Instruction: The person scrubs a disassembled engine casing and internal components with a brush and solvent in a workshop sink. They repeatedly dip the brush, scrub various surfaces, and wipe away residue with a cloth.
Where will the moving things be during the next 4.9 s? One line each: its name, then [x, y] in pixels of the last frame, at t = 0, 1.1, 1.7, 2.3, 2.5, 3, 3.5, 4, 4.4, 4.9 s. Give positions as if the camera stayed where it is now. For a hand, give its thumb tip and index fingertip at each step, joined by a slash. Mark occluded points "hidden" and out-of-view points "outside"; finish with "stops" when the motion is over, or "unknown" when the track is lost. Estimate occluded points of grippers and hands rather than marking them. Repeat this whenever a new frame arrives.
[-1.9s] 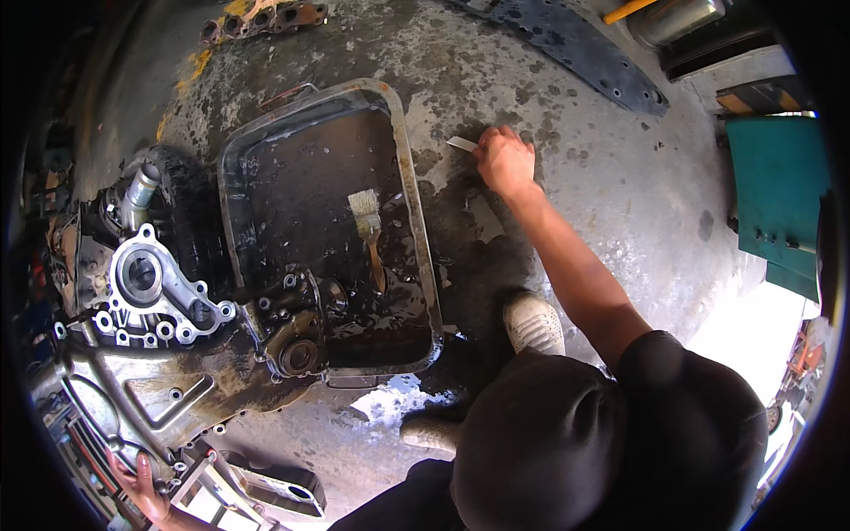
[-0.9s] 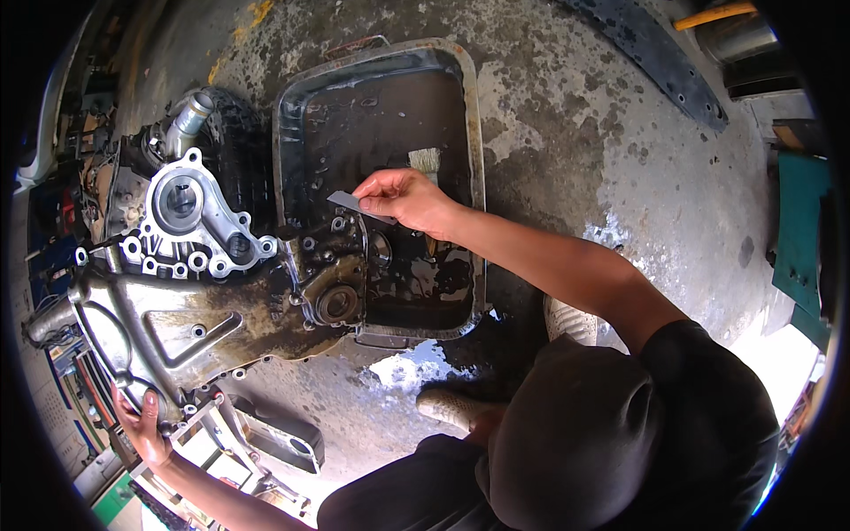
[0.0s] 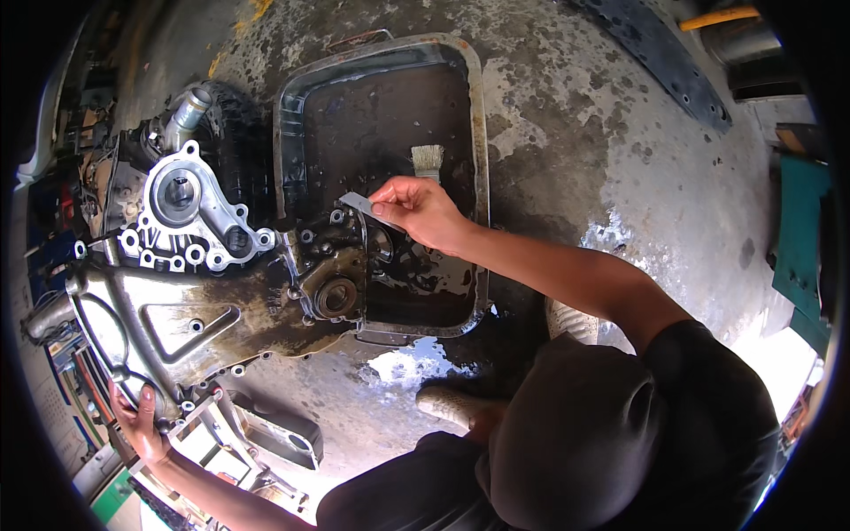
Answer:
aluminium engine timing cover: [216, 299] [217, 298] [216, 300] [217, 298] [220, 299] [220, 301] [223, 297] [230, 294] [235, 289] [232, 298]
small metal scraper blade: [365, 207] [355, 226] [375, 241] [363, 251] [371, 251] [357, 254] [376, 246] [377, 229] [391, 228] [371, 215]
right hand: [374, 213]/[367, 211] [368, 226]/[368, 222] [391, 250]/[383, 236] [377, 262]/[378, 259] [390, 256]/[382, 253] [384, 249]/[382, 249] [399, 256]/[393, 251] [395, 230]/[405, 233] [412, 239]/[415, 241] [393, 214]/[381, 210]

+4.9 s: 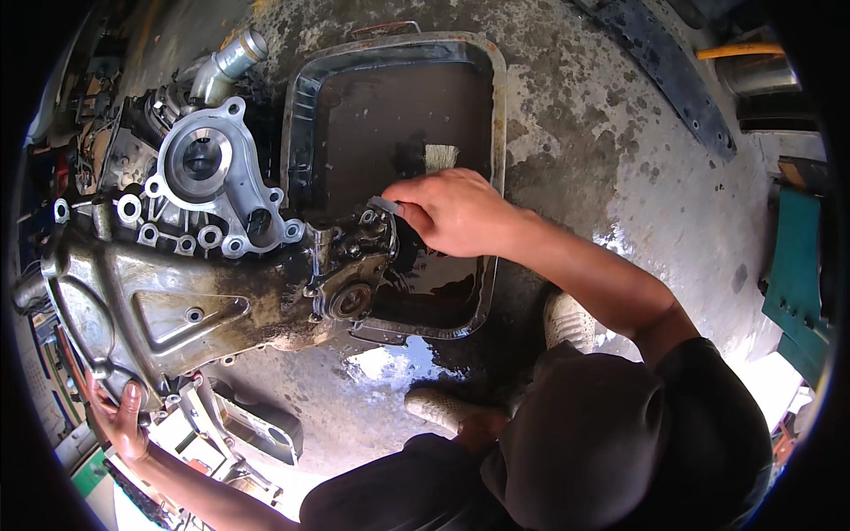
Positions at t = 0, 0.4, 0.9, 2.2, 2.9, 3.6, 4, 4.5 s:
small metal scraper blade: [386, 206] [382, 200] [365, 193] [390, 197] [396, 196] [356, 212] [347, 226] [330, 245]
left hand: [124, 383]/[87, 360] [116, 380]/[87, 360] [116, 381]/[88, 363] [111, 379]/[82, 359] [113, 382]/[85, 361] [124, 373]/[91, 352] [123, 373]/[94, 351] [126, 369]/[96, 342]
right hand: [410, 207]/[397, 202] [414, 190]/[395, 190] [415, 173]/[380, 179] [421, 179]/[398, 183] [427, 183]/[404, 185] [374, 218]/[366, 209] [367, 234]/[358, 222] [357, 252]/[332, 235]

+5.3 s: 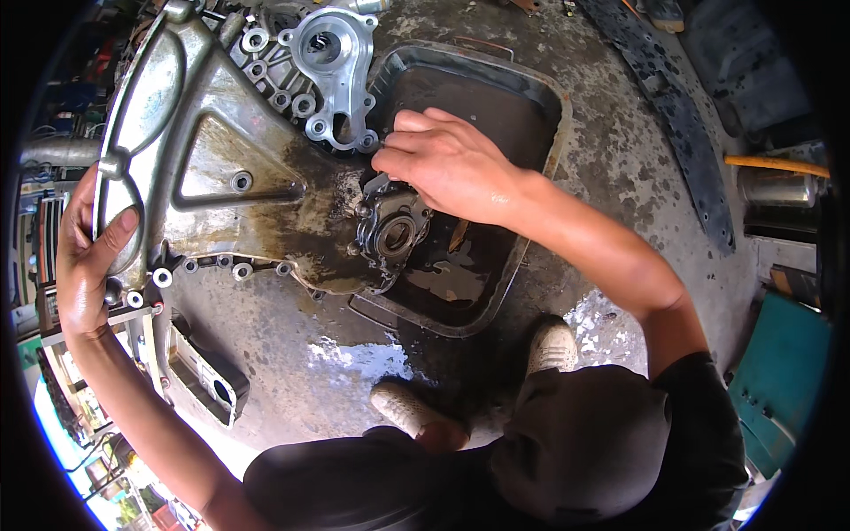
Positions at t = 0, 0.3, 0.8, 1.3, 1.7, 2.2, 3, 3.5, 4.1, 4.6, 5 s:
aluminium engine timing cover: [282, 167] [285, 166] [278, 171] [273, 175] [276, 169] [278, 168] [281, 168] [259, 172] [268, 160] [262, 165] [260, 166]
small metal scraper blade: [377, 183] [342, 174] [351, 178] [340, 181] [345, 171] hidden hidden [384, 246] [389, 235] [346, 246] [365, 242]
right hand: [412, 179]/[399, 171] [383, 159]/[359, 161] [405, 160]/[370, 162] [383, 158]/[357, 161] [390, 146]/[350, 154] [377, 156]/[352, 159] [396, 154]/[374, 156] [401, 259]/[400, 250] [400, 249]/[400, 239] [375, 253]/[373, 244] [384, 250]/[383, 242]

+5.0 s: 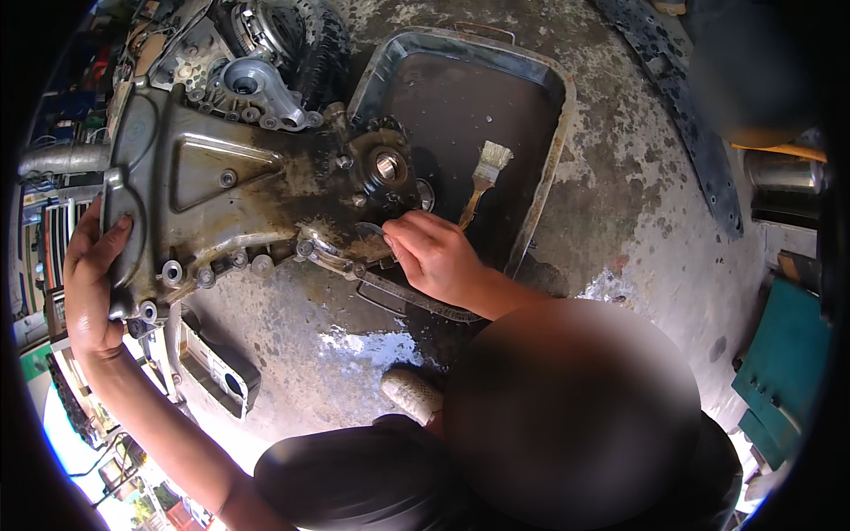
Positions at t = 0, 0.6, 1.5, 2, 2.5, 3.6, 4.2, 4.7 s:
aluminium engine timing cover: [263, 158] [263, 161] [264, 163] [263, 158] [248, 171] [261, 165] stops
small metal scraper blade: [371, 228] [326, 226] [304, 245] [341, 232] [323, 240] [371, 251] [368, 249] hidden
left hand: [120, 223]/[121, 196] [121, 228]/[120, 201] [121, 223]/[123, 195] [123, 215]/[126, 185] [121, 206]/[124, 173] [126, 201]/[131, 168] [114, 204]/[126, 177] [120, 197]/[128, 167]
right hand: [390, 236]/[388, 228] [355, 234]/[354, 229] [337, 243]/[334, 241] [372, 237]/[360, 227] [372, 232]/[358, 227] [417, 246]/[394, 242] [416, 253]/[392, 242] [423, 251]/[396, 242]

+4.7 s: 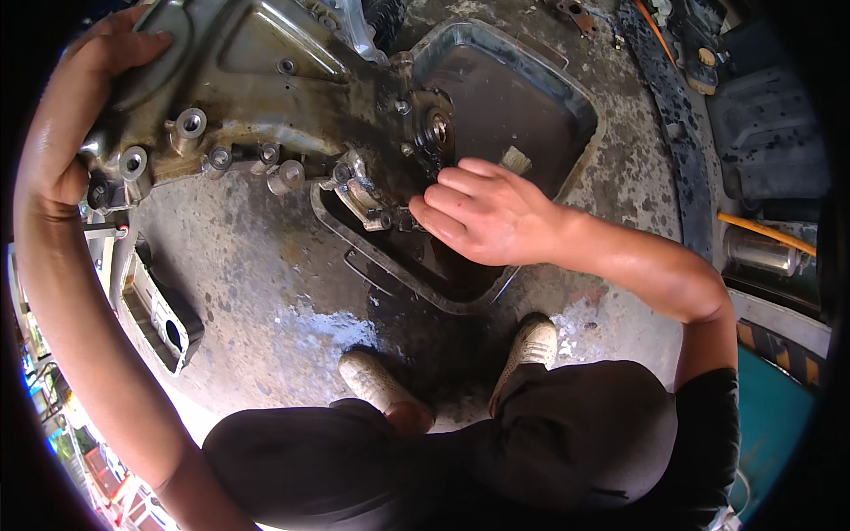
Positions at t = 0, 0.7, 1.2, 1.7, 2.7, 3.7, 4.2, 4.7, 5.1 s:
aluminium engine timing cover: [323, 74] [328, 74] hidden hidden [333, 65] [332, 69] [333, 72] [346, 64] [324, 74]
small metal scraper blade: hidden hidden [615, 182] [645, 198] stops
wooden-handled paintbrush: [513, 163] [513, 163] [513, 163] [513, 163] [557, 123] [544, 206] [529, 167] [469, 227] [564, 151]
left hand: [154, 40]/[171, 22] [157, 35]/[173, 19] [126, 71]/[132, 45] [132, 74]/[138, 57] [165, 43]/[187, 20] [164, 46]/[187, 19] [155, 51]/[176, 25] [174, 45]/[196, 14] [142, 69]/[148, 38]
right hand: [454, 225]/[432, 208] [451, 229]/[433, 213] [617, 185]/[616, 184] [657, 188]/[655, 186] [547, 126]/[544, 114] [517, 208]/[517, 199] [483, 200]/[483, 182] [444, 273]/[439, 256] [526, 167]/[524, 159]

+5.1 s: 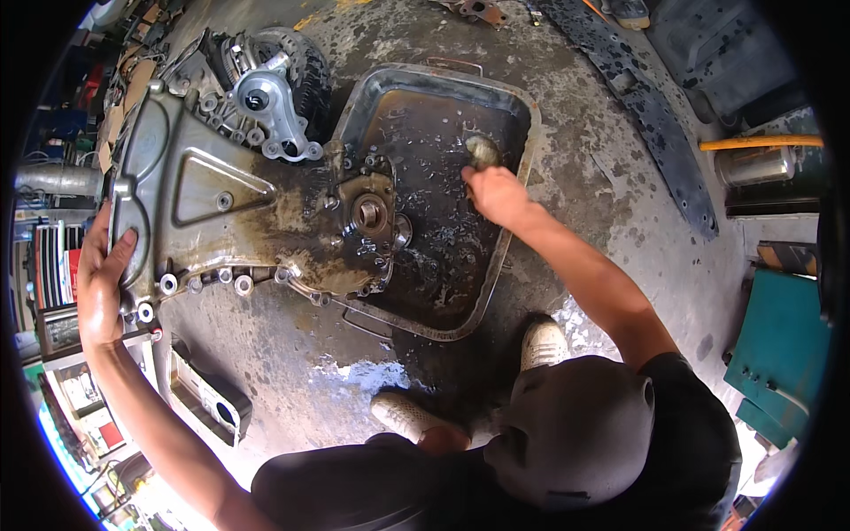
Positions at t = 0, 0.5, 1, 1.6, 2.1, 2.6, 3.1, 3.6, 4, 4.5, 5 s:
aluminium engine timing cover: [258, 187] [251, 191] [253, 188] [254, 187] [252, 187] [243, 193] [235, 208] [239, 203] [248, 208] [249, 189] [255, 193]
wooden-handled paintbrush: [483, 166] [445, 202] [395, 200] [465, 180] [406, 209] [423, 285] [435, 189] [380, 215] [477, 159] [418, 189] [408, 183]
left hand: [123, 238]/[116, 207] [120, 240]/[111, 213] [125, 231]/[119, 200] [127, 233]/[121, 201] [120, 237]/[112, 209] [117, 247]/[107, 217] [118, 262]/[103, 237] [118, 257]/[100, 227] [133, 262]/[113, 226] [152, 239]/[150, 203] [147, 242]/[141, 196]
right hand: [468, 188]/[465, 181] [441, 221]/[438, 212] [407, 220]/[394, 212] [460, 196]/[456, 192] [417, 233]/[410, 225] [428, 273]/[423, 268] [430, 199]/[425, 193] [406, 224]/[397, 214] [464, 180]/[466, 176] [417, 200]/[416, 195] [408, 192]/[405, 187]

